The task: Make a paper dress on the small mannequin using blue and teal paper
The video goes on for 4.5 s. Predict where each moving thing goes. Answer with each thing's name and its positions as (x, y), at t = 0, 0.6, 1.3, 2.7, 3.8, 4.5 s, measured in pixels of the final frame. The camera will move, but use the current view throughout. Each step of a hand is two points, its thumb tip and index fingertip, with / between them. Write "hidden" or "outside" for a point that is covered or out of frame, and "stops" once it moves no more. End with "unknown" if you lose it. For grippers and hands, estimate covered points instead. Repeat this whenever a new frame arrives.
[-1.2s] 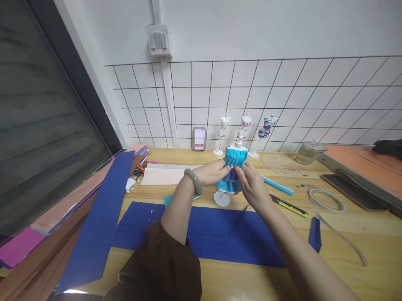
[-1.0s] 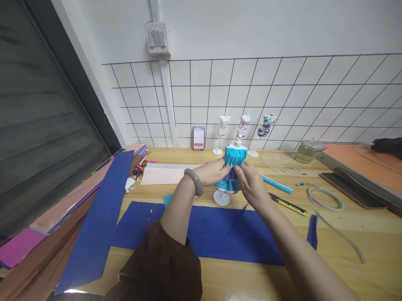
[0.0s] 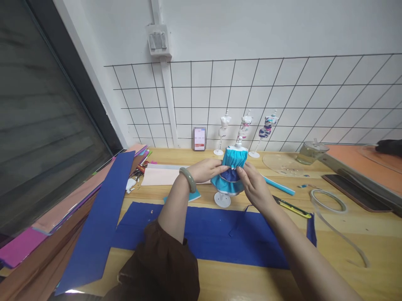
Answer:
left hand: (230, 168)/(228, 174) (227, 167)/(228, 172) (233, 167)/(226, 177) (230, 166)/(224, 175) (218, 184)/(211, 178) (213, 271)/(213, 256)
right hand: (238, 169)/(229, 170) (235, 170)/(228, 170) (236, 169)/(231, 173) (231, 165)/(229, 170) (286, 204)/(274, 187) (335, 277)/(317, 267)

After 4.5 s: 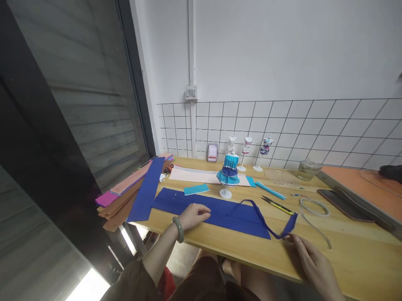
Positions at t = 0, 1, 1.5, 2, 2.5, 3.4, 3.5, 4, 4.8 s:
left hand: (211, 215)/(212, 213) (221, 168)/(220, 171) (222, 169)/(222, 171) (220, 171)/(221, 173) stops
right hand: (294, 240)/(287, 240) (265, 168)/(263, 168) (231, 147)/(231, 152) (232, 146)/(232, 150) (231, 146)/(231, 151) (228, 145)/(230, 150) (228, 145)/(230, 151) (227, 145)/(229, 150) (224, 145)/(226, 150)

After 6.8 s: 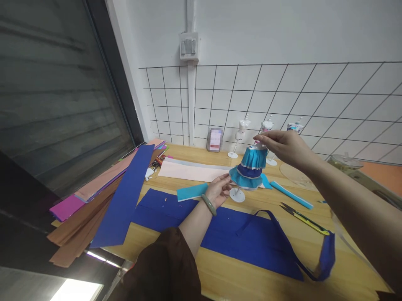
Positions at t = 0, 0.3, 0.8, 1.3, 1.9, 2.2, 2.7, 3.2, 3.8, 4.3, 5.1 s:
long narrow dark blue paper strip: (291, 251) (291, 251) (291, 251) (291, 251) (293, 249) (294, 239) (284, 214) (291, 200) (294, 199) (282, 197) (266, 200)
left hand: (233, 178)/(232, 176) (231, 178)/(230, 177) (231, 181)/(230, 180) (222, 178)/(219, 178) (251, 203)/(249, 207) (264, 205)/(263, 216) (271, 220)/(265, 224) (274, 226)/(270, 229) (261, 200)/(257, 202) (263, 204)/(255, 207) (263, 208)/(258, 210)
right hand: (257, 137)/(255, 142) (257, 137)/(255, 141) (261, 136)/(256, 137) (289, 182)/(283, 179) (261, 206)/(256, 209) (268, 207)/(260, 207) (282, 199)/(273, 196) (291, 197)/(283, 192) (269, 203)/(266, 211) (254, 228)/(254, 242) (266, 253)/(271, 270)

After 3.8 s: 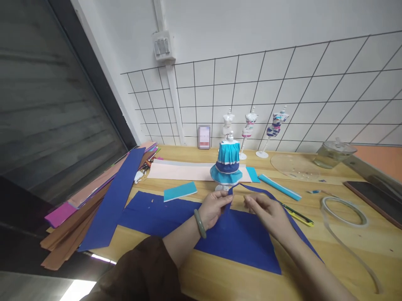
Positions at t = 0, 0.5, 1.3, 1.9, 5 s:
long narrow dark blue paper strip: (267, 193) (259, 192) (244, 196) (255, 228) (222, 232)
left hand: (236, 197)/(235, 199) (239, 200)/(234, 204) (240, 204)/(237, 206) (239, 205)/(239, 206) (159, 195)/(161, 197)
right hand: (246, 199)/(245, 207) (228, 225)/(231, 238) (237, 250)/(244, 265) outside unknown

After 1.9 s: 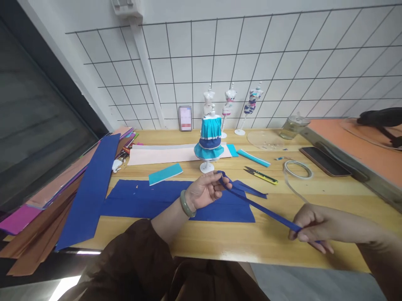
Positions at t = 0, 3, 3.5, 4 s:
long narrow dark blue paper strip: (236, 192) (211, 198) (217, 196) (222, 195)
left hand: (222, 175)/(222, 176) (142, 179)/(145, 182) (150, 184)/(148, 181) (154, 185)/(153, 179)

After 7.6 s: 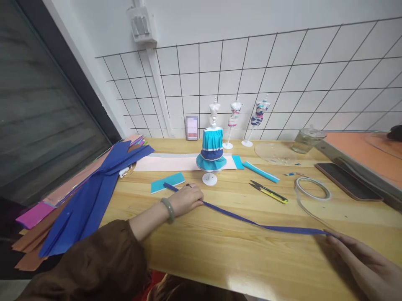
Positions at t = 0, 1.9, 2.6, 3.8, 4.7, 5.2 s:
long narrow dark blue paper strip: (245, 220) (189, 212) (192, 212) (196, 212) (195, 199) (187, 195)
left hand: (203, 203)/(199, 204) (239, 231)/(232, 220) (237, 234)/(232, 222) (236, 227)/(237, 217) (208, 197)/(218, 191) (225, 214)/(225, 188)

